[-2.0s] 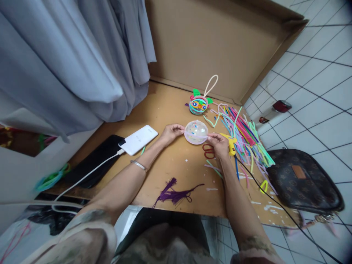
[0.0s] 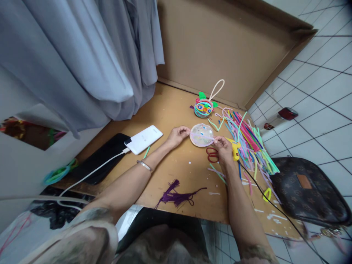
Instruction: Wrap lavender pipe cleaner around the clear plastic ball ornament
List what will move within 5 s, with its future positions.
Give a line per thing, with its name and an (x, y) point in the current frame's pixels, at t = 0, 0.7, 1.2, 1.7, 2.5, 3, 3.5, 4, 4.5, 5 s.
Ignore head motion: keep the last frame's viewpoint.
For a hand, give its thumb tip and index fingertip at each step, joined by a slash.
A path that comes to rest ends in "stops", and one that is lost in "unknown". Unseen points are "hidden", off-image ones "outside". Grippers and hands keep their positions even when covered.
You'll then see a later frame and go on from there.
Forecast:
lavender pipe cleaner: (201, 140) (201, 141) (201, 142) (201, 141) (201, 141) (208, 154) (210, 154) (208, 151) (205, 149) (202, 139)
left hand: (191, 133)/(190, 133) (193, 134)/(190, 134) (192, 135)/(189, 134) (189, 135)/(189, 137) (192, 134)/(189, 136) (190, 133)/(190, 135) (195, 135)/(191, 137) (202, 159)/(200, 135) (201, 160)/(201, 140) (199, 139)/(195, 140)

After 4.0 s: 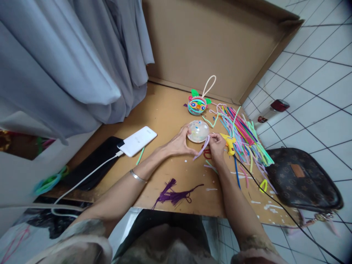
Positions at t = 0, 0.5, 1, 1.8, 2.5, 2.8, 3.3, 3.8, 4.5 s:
lavender pipe cleaner: (203, 148) (201, 146) (197, 136) (197, 137) (198, 140) stops
left hand: (197, 156)/(194, 132) (196, 157)/(196, 138) (193, 137)/(189, 138) (188, 134)/(185, 131) (186, 132)/(186, 133) stops

